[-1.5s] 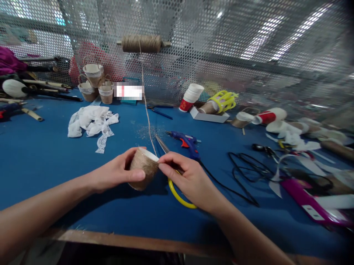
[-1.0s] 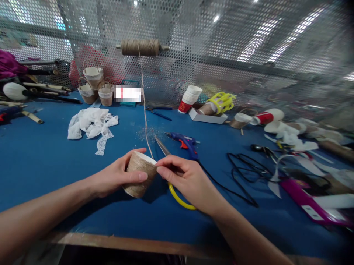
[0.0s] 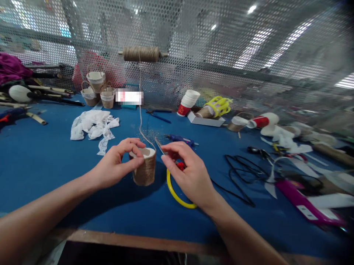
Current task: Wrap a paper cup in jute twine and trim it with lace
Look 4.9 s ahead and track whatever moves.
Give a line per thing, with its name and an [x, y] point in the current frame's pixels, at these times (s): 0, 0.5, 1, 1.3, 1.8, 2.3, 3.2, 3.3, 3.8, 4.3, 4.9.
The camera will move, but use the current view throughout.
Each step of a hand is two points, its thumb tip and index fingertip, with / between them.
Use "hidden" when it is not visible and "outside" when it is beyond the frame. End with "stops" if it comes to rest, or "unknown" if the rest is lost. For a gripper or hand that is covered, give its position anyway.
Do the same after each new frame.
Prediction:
twine-wrapped paper cup: [144, 167] [148, 175] [148, 176] [147, 174] [145, 164] [142, 156] stops
blue hot glue gun: [182, 141] [182, 141] [182, 141] [184, 141] [186, 141] [182, 153] [181, 159] [181, 158] [182, 159] [184, 158] [184, 155]
left hand: [142, 159]/[139, 162] [147, 166]/[143, 170] [147, 171]/[146, 169] [143, 164]/[142, 167] [139, 157]/[136, 160] [134, 150]/[133, 153] [134, 150]/[135, 151] [134, 150]/[135, 151] [134, 150]/[135, 152] stops
right hand: [163, 157]/[161, 151] [157, 159]/[152, 155] [155, 159]/[151, 157] [171, 144]/[167, 134] [184, 144]/[185, 144] [170, 161]/[170, 166] [169, 166]/[170, 172] [169, 166]/[170, 173] [169, 167]/[169, 171] [170, 166]/[168, 169] [172, 163]/[176, 173]

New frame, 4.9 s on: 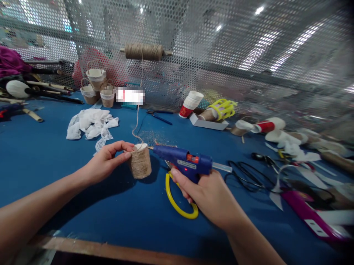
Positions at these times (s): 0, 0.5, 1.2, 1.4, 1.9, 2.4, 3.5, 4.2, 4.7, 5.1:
twine-wrapped paper cup: [140, 161] [140, 161] [140, 162] [140, 161] [140, 161] [140, 161] [141, 161] [140, 162] [141, 164] [141, 172]
blue hot glue gun: [185, 161] [184, 164] [183, 163] [183, 161] [182, 157] [183, 161] [183, 162] [183, 152] [189, 144] [183, 147]
left hand: [132, 153]/[131, 156] [132, 152]/[131, 156] [132, 152]/[131, 156] [131, 152]/[131, 156] [131, 152]/[130, 155] [131, 152]/[131, 155] [132, 152]/[131, 156] [132, 152]/[130, 156] [132, 157]/[132, 159] [133, 162]/[134, 164]
right hand: [172, 169]/[176, 180] [171, 170]/[169, 173] [171, 171]/[173, 180] [170, 169]/[177, 181] [170, 164]/[176, 176] [170, 169]/[177, 182] [170, 170]/[173, 177] [171, 159]/[172, 170] [185, 145]/[184, 152] [182, 142]/[181, 147]

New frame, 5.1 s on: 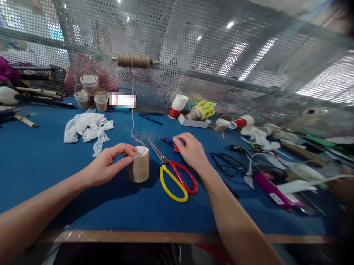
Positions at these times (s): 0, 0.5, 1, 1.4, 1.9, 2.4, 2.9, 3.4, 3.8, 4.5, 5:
twine-wrapped paper cup: [139, 165] [141, 180] [139, 179] [140, 180] [141, 181] [144, 167] [144, 171] [143, 169] [142, 166] [138, 172] [141, 176]
jute twine strand: [132, 116] [147, 116] [153, 119] [152, 119] [150, 119] [154, 119] [156, 118] [155, 118] [153, 118] [138, 117] [138, 117]
left hand: [132, 157]/[132, 159] [137, 163]/[135, 168] [136, 160]/[135, 164] [133, 160]/[134, 165] [133, 159]/[137, 159] [145, 172]/[137, 145] [142, 170]/[141, 146] [142, 173]/[140, 144] [143, 168]/[144, 154] [138, 156]/[134, 160] [140, 160]/[135, 163]
right hand: [173, 138]/[171, 143] [157, 154]/[159, 161] [156, 161]/[159, 168] [156, 161]/[156, 164] [157, 160]/[155, 167] [156, 157]/[153, 163] [162, 156]/[155, 157] [156, 160]/[152, 163] [153, 162]/[149, 164] [159, 156]/[154, 148] [150, 163]/[148, 159]

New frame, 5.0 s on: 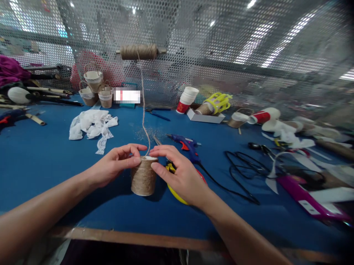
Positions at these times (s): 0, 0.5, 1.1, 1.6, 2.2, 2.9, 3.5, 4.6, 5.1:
twine-wrapped paper cup: [144, 176] [144, 176] [144, 176] [142, 161] [139, 156] stops
blue hot glue gun: [186, 144] [186, 144] [185, 143] [198, 127] [180, 160] [178, 163] [181, 160] [182, 156] [182, 155]
jute twine strand: [144, 114] [141, 115] [134, 111] stops
left hand: [142, 159]/[137, 162] [142, 163]/[141, 164] [139, 160]/[138, 165] [135, 151]/[132, 156] [135, 148]/[132, 153] [134, 149]/[132, 155] stops
right hand: [153, 163]/[151, 158] [153, 163]/[153, 168] [188, 145]/[196, 151] [185, 136]/[188, 140] [167, 167]/[170, 174] [167, 166]/[166, 172] [168, 165]/[168, 172] [168, 164]/[178, 180] [168, 163]/[174, 177]

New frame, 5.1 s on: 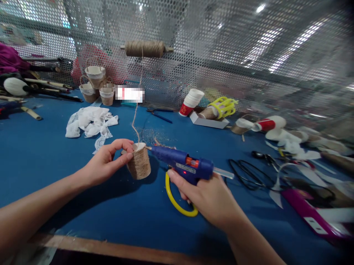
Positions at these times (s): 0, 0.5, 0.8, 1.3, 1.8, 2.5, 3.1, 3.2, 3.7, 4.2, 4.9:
twine-wrapped paper cup: [139, 161] [138, 161] [139, 161] [138, 161] [137, 163] [138, 175] [138, 179] [138, 179] [139, 180] [138, 173] [140, 177]
blue hot glue gun: [185, 163] [181, 171] [184, 163] [193, 142] [189, 144] [189, 150] stops
jute twine strand: [136, 110] [136, 110] [136, 110] [136, 110] [136, 110] [141, 111] [155, 115] stops
left hand: [132, 153]/[130, 157] [133, 153]/[131, 156] [132, 153]/[130, 156] [131, 155]/[130, 157] [131, 154]/[130, 156] [133, 161]/[131, 163] [136, 165]/[132, 169] [135, 166]/[132, 171] [136, 168]/[133, 174] [139, 168]/[143, 150] [135, 162]/[147, 154]
right hand: [169, 170]/[175, 186] [167, 177]/[168, 182] [169, 169]/[172, 179] [183, 147]/[186, 150] [186, 145]/[187, 148] [137, 138]/[142, 148] [157, 164]/[157, 170] [158, 164]/[157, 170] [156, 165]/[150, 166] [158, 165]/[154, 170] [160, 168]/[154, 174]

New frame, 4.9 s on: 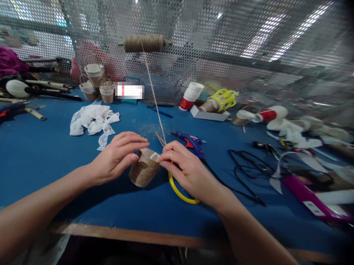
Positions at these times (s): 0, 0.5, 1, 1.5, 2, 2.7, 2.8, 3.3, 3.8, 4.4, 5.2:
twine-wrapped paper cup: [144, 169] [147, 167] [148, 161] [141, 162] [144, 164] [142, 166] [140, 165] [137, 162] [138, 169] [136, 168] [132, 155]
scissors with red and yellow handles: [175, 165] [175, 165] [175, 165] [175, 165] [175, 165] [175, 165] [175, 165] [177, 162] [180, 156] [186, 148] [181, 164]
jute twine strand: [157, 109] [158, 109] [159, 109] [154, 108] [156, 109] [135, 108] stops
left hand: [139, 155]/[150, 147] [143, 168]/[153, 144] [148, 169]/[143, 137] [154, 166]/[147, 159] [150, 167]/[149, 143] [143, 156]/[141, 160] [141, 151]/[137, 156] [135, 145]/[131, 149] [130, 147]/[126, 150] [128, 145]/[124, 148] [132, 141]/[127, 144]
right hand: [163, 160]/[158, 165] [164, 157]/[160, 162] [165, 153]/[163, 159] [159, 156]/[156, 161] [160, 156]/[156, 162] [157, 158]/[150, 147] [164, 152]/[158, 143] [181, 169]/[177, 161] [177, 162]/[179, 155] [180, 159]/[174, 146] [170, 178]/[176, 161]

